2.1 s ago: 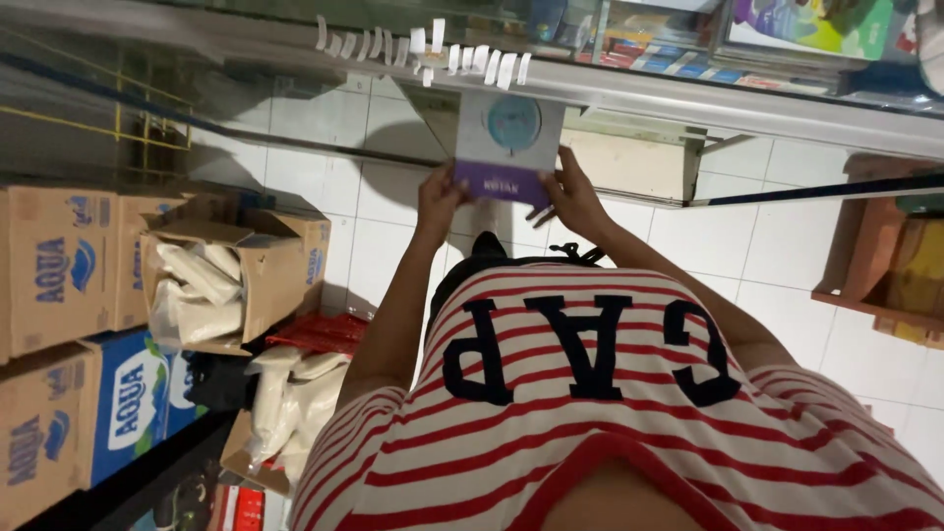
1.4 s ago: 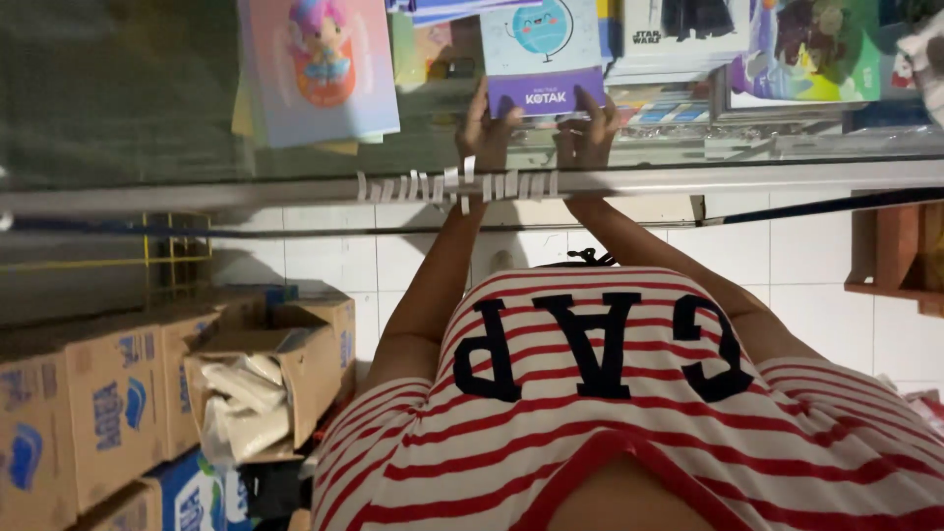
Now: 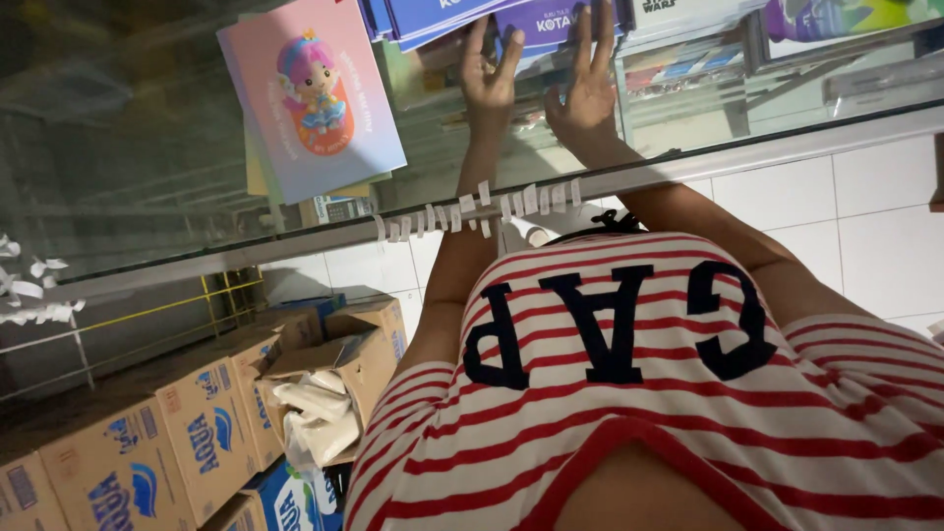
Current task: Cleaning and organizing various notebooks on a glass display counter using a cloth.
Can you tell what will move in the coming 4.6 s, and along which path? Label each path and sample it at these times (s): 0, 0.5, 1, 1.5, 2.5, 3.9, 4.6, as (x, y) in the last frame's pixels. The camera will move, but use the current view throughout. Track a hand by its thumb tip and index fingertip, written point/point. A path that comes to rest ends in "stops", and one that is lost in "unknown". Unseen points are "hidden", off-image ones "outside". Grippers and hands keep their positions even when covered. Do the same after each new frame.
yellow and blue notebook: (440, 10) (440, 10) (440, 10) (440, 10) (440, 10) outside (512, 210)
right hand: (570, 80)/(590, 11) (567, 51)/(585, 11) (576, 74)/outside (564, 78)/(583, 3) (571, 105)/(552, 65) outside (559, 244)/(556, 226)

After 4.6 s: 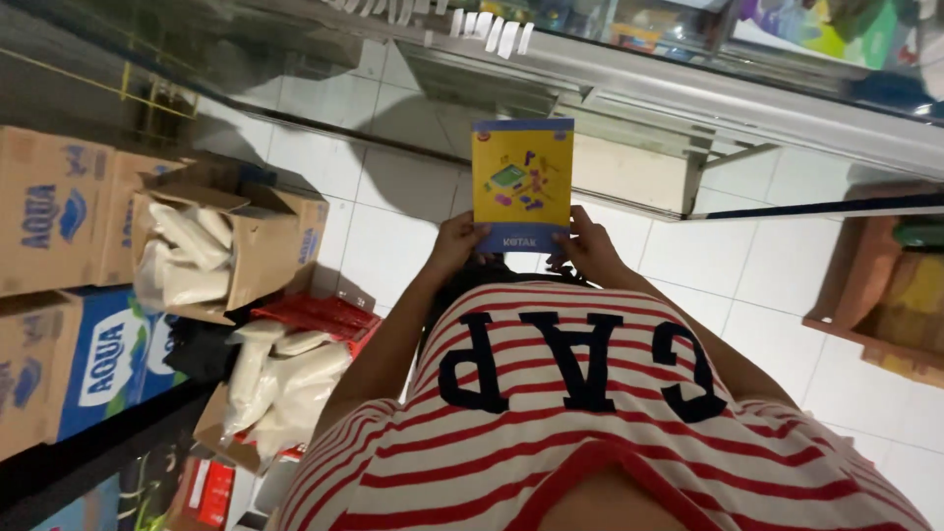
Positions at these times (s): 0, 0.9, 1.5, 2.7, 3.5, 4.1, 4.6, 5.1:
yellow and blue notebook: (522, 184) outside outside hidden hidden hidden outside outside
white and purple globe notebook: hidden hidden outside outside outside (420, 146) outside outside
left hand: (492, 225)/(490, 217) (461, 33)/(467, 12) outside outside outside (400, 198)/(399, 189) (363, 84)/(362, 83) (394, 11)/outside
right hand: (553, 233)/(558, 215) (522, 48)/(545, 24) (524, 10)/outside outside outside (450, 191)/(453, 166) (437, 99)/(436, 84) outside

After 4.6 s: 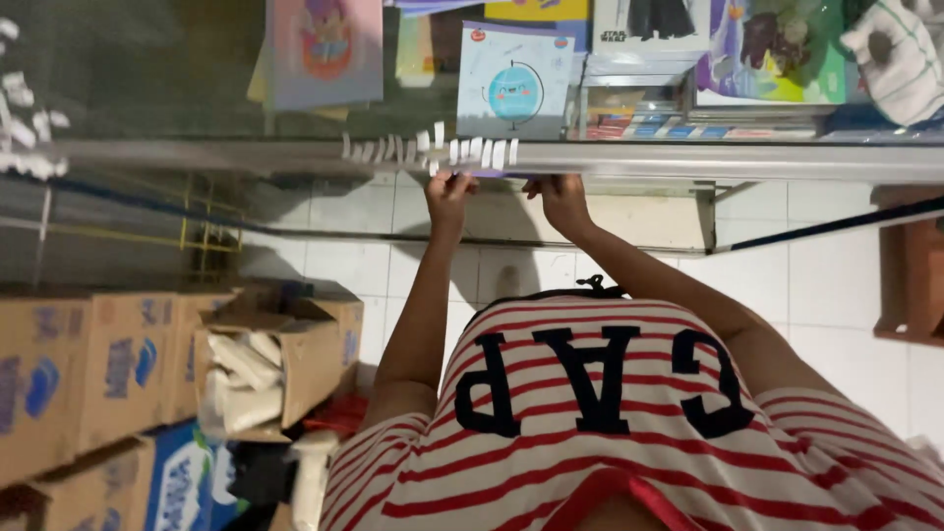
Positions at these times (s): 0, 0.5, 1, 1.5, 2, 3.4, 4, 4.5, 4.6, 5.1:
white and purple globe notebook: (513, 97) (528, 34) outside outside outside outside outside outside outside hidden
lime green and blue notebook: hidden outside outside outside outside (448, 167) (451, 67) (533, 57) (563, 48) (584, 51)
left hand: (463, 177)/(461, 176) (496, 113)/(472, 83) (512, 75)/(488, 45) (502, 181)/(500, 164) outside (447, 244)/(449, 226) (427, 159)/(431, 166) (497, 128)/(471, 89) (510, 132)/(483, 95) (520, 124)/(496, 92)
right hand: (539, 179)/(537, 166) (552, 99)/(571, 90) (555, 89)/(565, 55) (533, 208)/(545, 180) (487, 3)/outside (513, 212)/(513, 198) (503, 144)/(497, 131) (541, 124)/(552, 104) (559, 118)/(568, 101) (573, 121)/(578, 111)

